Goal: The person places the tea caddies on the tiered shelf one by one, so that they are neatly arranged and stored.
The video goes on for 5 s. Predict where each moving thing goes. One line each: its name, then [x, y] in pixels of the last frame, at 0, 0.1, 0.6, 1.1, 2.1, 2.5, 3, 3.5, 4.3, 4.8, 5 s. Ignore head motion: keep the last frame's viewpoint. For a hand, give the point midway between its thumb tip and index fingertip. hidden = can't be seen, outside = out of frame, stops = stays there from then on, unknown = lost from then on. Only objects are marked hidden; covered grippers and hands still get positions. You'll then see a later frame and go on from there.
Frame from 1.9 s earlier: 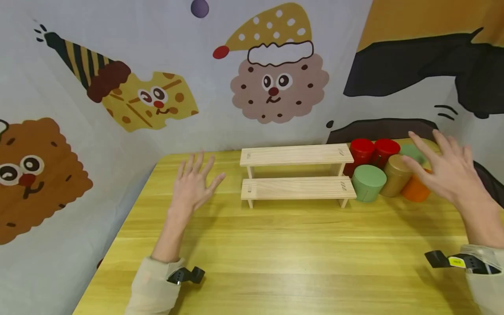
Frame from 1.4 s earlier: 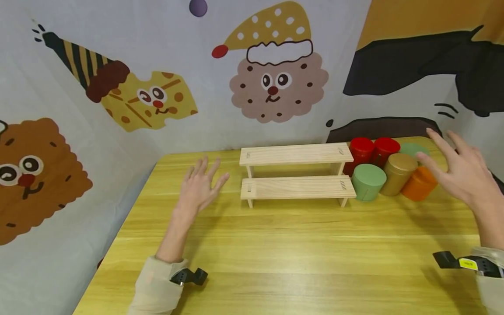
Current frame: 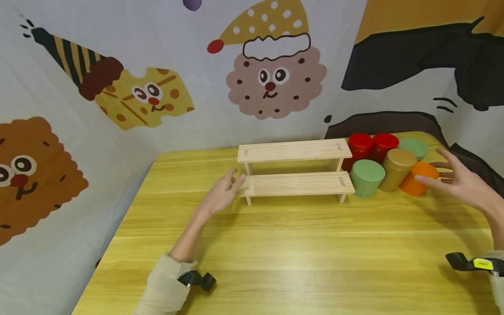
orange tea caddy: [419, 179] [419, 179] [419, 178] [419, 178] [431, 165] [440, 158] [444, 153] [435, 149] [404, 148] [382, 151] [373, 152]
left hand: [241, 171] [242, 173] [246, 178] stops
right hand: [433, 162] [429, 166] [422, 172] [424, 175] [443, 160] [449, 153] [454, 146] [446, 142] [413, 142] [388, 146] [378, 146]

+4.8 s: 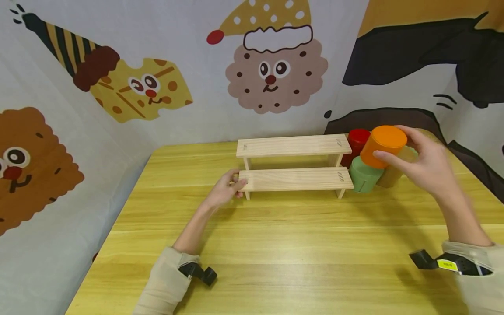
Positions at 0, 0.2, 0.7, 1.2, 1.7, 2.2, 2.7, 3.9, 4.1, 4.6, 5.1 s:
orange tea caddy: [383, 146] [375, 147] [356, 150] [337, 151] [319, 156] [302, 160] [286, 164] [267, 170] [265, 170] stops
right hand: [388, 141] [379, 142] [357, 146] [338, 148] [320, 152] [302, 157] [285, 161] [266, 166] stops

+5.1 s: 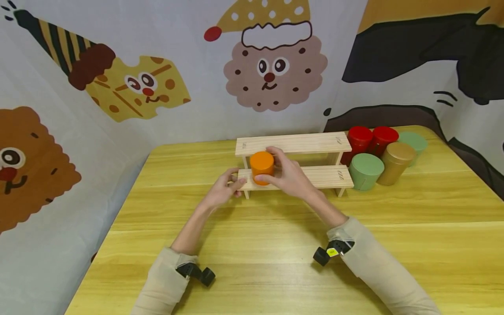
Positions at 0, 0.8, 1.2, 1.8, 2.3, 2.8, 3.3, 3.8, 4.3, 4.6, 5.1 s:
right hand: [263, 162] [276, 158] [287, 154] [314, 147] [338, 143] [363, 141] [383, 139] [402, 139] [405, 145] [401, 149] [401, 152]

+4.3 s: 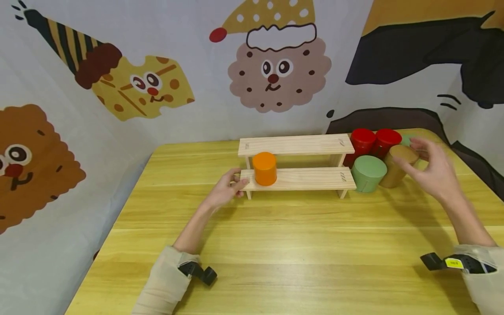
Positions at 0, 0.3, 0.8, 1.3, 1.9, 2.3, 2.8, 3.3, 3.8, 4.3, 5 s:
tall gold tea caddy: [398, 166] [398, 166] [398, 165] [401, 163] [410, 156] [414, 151] [408, 147] [390, 148] [371, 148] [355, 151] [337, 152]
right hand: [408, 148] [404, 152] [404, 154] [408, 152] [422, 144] [429, 139] [423, 135] [401, 135] [379, 135] [361, 138] [341, 140]

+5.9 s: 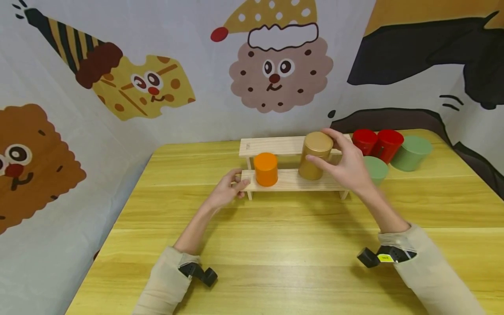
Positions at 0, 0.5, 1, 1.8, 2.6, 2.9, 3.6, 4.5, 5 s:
tall gold tea caddy: [315, 156] [304, 161] [298, 163] stops
right hand: [318, 144] [305, 150] [299, 152] [303, 152] [328, 151] [339, 151] [356, 155] [378, 162] [374, 167]

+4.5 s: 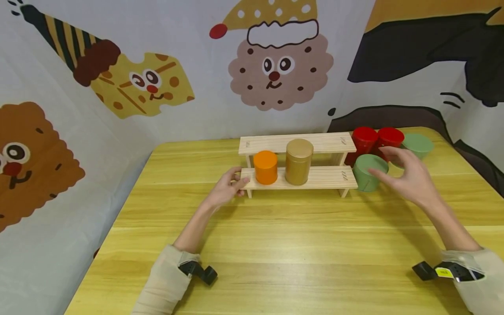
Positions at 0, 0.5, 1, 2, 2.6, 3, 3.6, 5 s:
green tea caddy: [369, 172] [369, 172] [371, 172] [374, 167] [376, 164] [372, 164] [360, 163] [331, 168]
right hand: [378, 161] [374, 165] [372, 167] [379, 163] [383, 159] [379, 158] [366, 158] [334, 161]

